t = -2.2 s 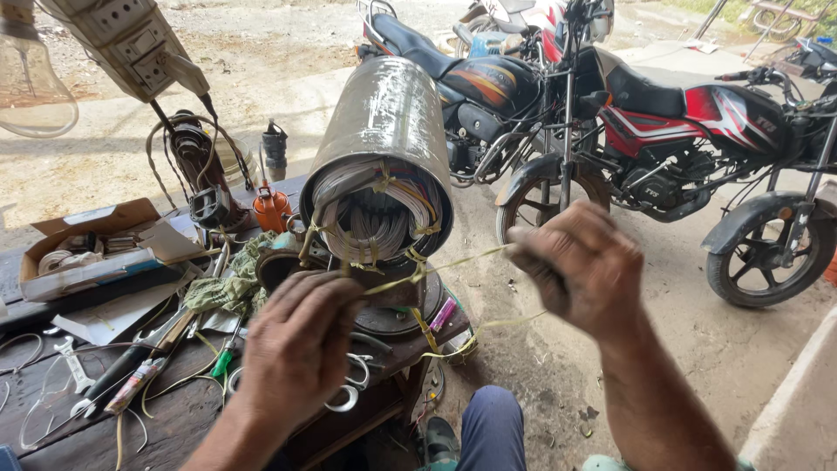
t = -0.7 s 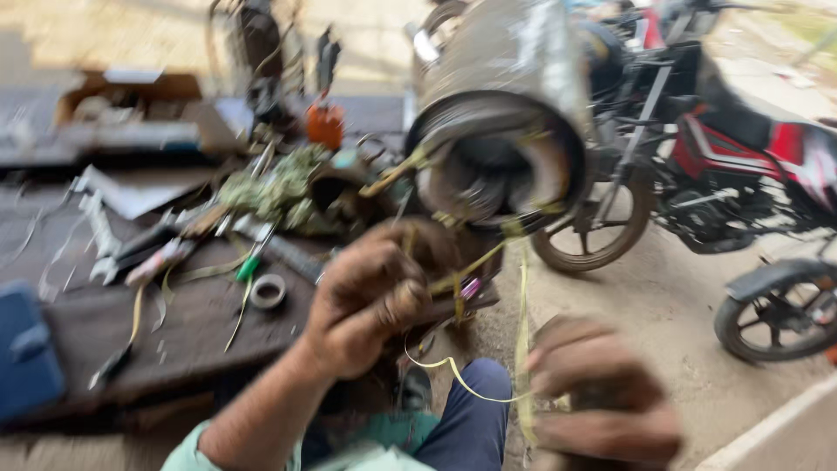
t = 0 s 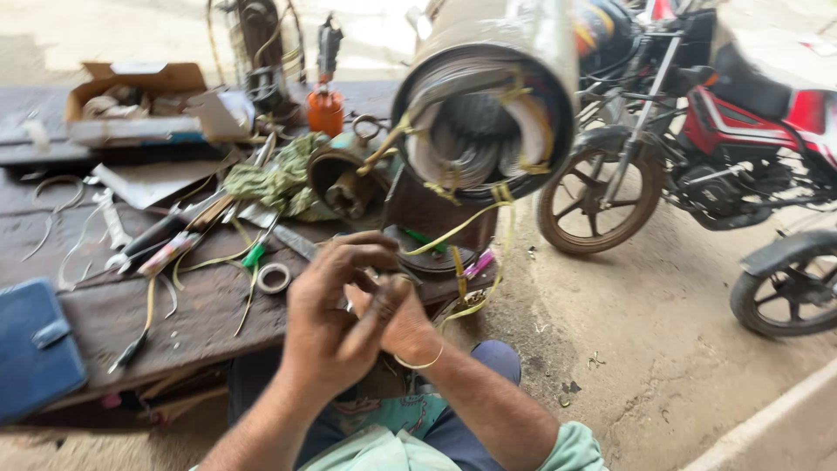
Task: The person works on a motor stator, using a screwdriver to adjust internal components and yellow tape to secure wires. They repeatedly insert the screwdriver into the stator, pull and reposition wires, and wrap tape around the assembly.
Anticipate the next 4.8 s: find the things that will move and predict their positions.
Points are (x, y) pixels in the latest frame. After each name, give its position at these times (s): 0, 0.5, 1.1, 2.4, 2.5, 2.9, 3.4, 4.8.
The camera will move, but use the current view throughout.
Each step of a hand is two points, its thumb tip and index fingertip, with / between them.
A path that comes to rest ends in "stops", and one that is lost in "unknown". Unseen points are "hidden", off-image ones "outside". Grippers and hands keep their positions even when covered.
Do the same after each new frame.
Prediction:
silver scissors: (314, 253) (439, 327) (475, 322) (384, 296) (364, 278) (323, 266) stops
long yellow tape strip: (445, 239) (475, 235) (458, 219) (295, 333) (304, 328) (310, 312) (444, 209) (465, 376)
left hand: (403, 285)/(389, 256) (455, 275)/(460, 245) (458, 224)/(446, 219) (289, 309)/(303, 316) (297, 306)/(311, 311) (283, 290)/(297, 282) (385, 193)/(404, 164) (270, 248)/(249, 237)
right hand: (353, 314)/(353, 295) (437, 335)/(445, 330) (502, 412)/(451, 370) (387, 339)/(414, 321) (362, 316)/(393, 302) (331, 356)/(319, 328) (482, 216)/(592, 169) (457, 332)/(455, 316)

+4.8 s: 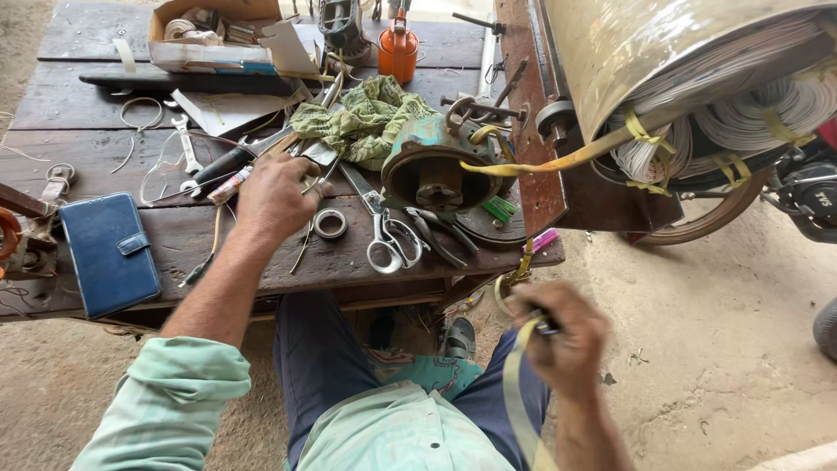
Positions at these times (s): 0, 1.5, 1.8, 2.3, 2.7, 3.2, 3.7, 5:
green-handled hooked screwdriver: (314, 183) (410, 243) (433, 278) (447, 303) (449, 300) (448, 290) (437, 275) (377, 258)
long yellow tape strip: (517, 356) (486, 285) (490, 303) (474, 311) (494, 333) (472, 291) (477, 373) (464, 375)
left hand: (330, 193)/(311, 179) (412, 267)/(402, 264) (437, 302)/(430, 298) (456, 331)/(456, 295) (458, 324)/(457, 304) (454, 314)/(452, 303) (431, 299)/(442, 284) (365, 280)/(372, 265)
right hand: (515, 310)/(514, 292) (579, 337)/(560, 333) (612, 348)/(586, 347) (476, 326)/(476, 314) (460, 322)/(470, 315) (457, 315)/(468, 304) (523, 333)/(536, 323) (625, 392)/(666, 386)

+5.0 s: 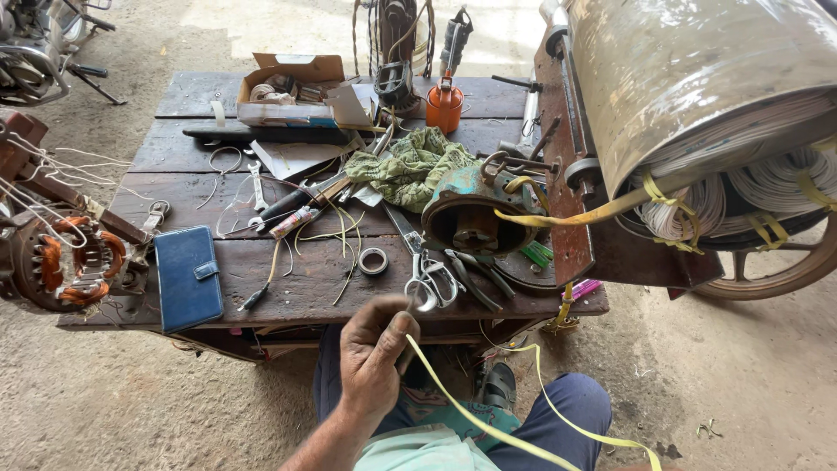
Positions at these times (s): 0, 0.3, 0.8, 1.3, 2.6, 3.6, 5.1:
green-handled hooked screwdriver: (413, 301) (388, 255) (635, 235) (554, 231) (508, 210) (532, 143) (529, 191)
long yellow tape strip: (490, 427) (515, 439) (612, 421) (828, 223) (729, 235) (720, 237) (708, 243)
left hand: (401, 321)/(409, 307) (402, 294)/(401, 274) (568, 277)/(580, 263) (540, 264)/(537, 255) (529, 207)/(521, 182) (524, 179)/(527, 136) (507, 193)/(532, 164)
right hand: (656, 464)/(702, 462) (664, 460)/(713, 457) (694, 441)/(710, 432) outside outside outside outside

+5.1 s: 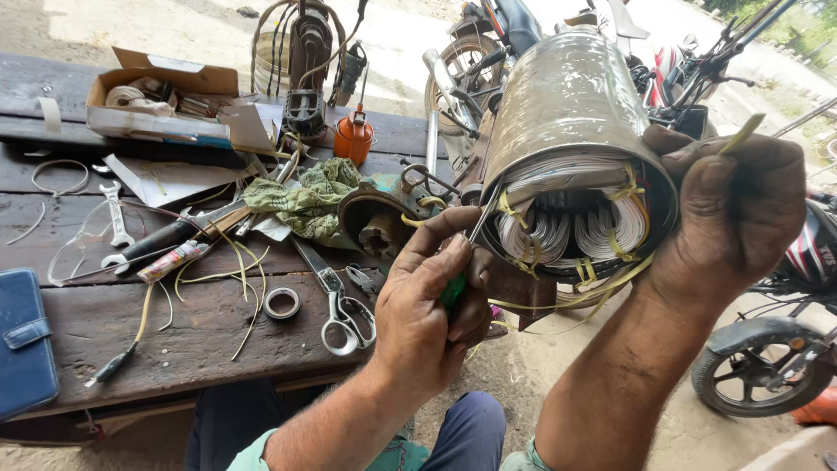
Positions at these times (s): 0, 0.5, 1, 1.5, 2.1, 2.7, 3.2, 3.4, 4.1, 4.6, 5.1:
green-handled hooked screwdriver: (471, 241) (474, 243) (507, 209) (508, 221) (499, 207) (522, 214) (543, 222) (548, 225) (561, 211) (535, 174) hidden
long yellow tape strip: (608, 288) (609, 286) (609, 287) (613, 284) (612, 289) (612, 298) (600, 299) (600, 302) (609, 304) (594, 308) (590, 307)
left hand: (453, 243)/(471, 215) (462, 265)/(469, 234) (493, 257)/(505, 220) (483, 242)/(495, 225) (481, 247)/(480, 228) (499, 242)/(510, 232) (527, 261)/(534, 253) (530, 267)/(543, 253) (512, 250)/(523, 234) (514, 212)/(519, 206) (516, 235)/(523, 228)
right hand: (707, 168)/(715, 157) (716, 163)/(720, 160) (711, 163)/(718, 157) (710, 166)/(711, 160) (708, 169)/(709, 156) (702, 170)/(692, 163) (680, 170)/(688, 166) (673, 175)/(678, 171) (675, 175)/(685, 165) (665, 178)/(667, 173) (663, 180)/(669, 178)

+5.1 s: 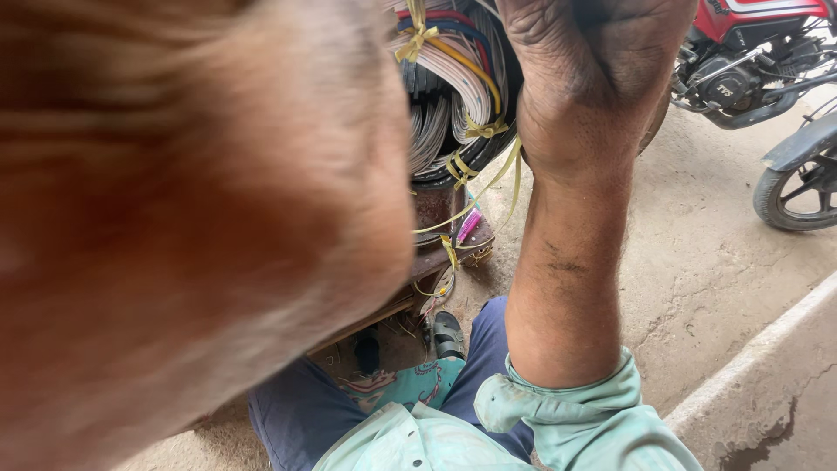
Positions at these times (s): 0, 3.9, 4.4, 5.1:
long yellow tape strip: (481, 194) (408, 154) (408, 162) (384, 305)
right hand: outside (380, 113)/(384, 121) (377, 112)/(381, 123) (376, 85)/(373, 54)

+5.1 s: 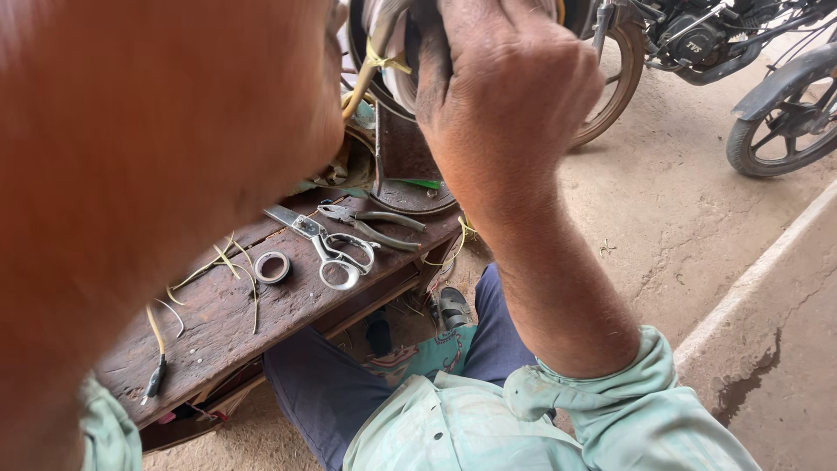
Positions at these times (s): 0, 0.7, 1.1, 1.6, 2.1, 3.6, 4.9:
green-handled hooked screwdriver: hidden (366, 111) (385, 95) (352, 198) (173, 284) (303, 32) (293, 19)
long yellow tape strip: (451, 249) (450, 121) (448, 21) (426, 189) (451, 194) (449, 74) (442, 50)
left hand: (287, 31)/(291, 20) (408, 112)/(400, 115) (427, 143)/(437, 122) (385, 238)/(382, 229) (183, 251)/(183, 238) (329, 35)/(321, 41) (317, 21)/outside
right hand: (437, 18)/outside (440, 20)/outside (455, 41)/(463, 38) (453, 60)/(460, 30) (461, 74)/(471, 52) (481, 83)/(484, 68) (480, 72)/(486, 62)

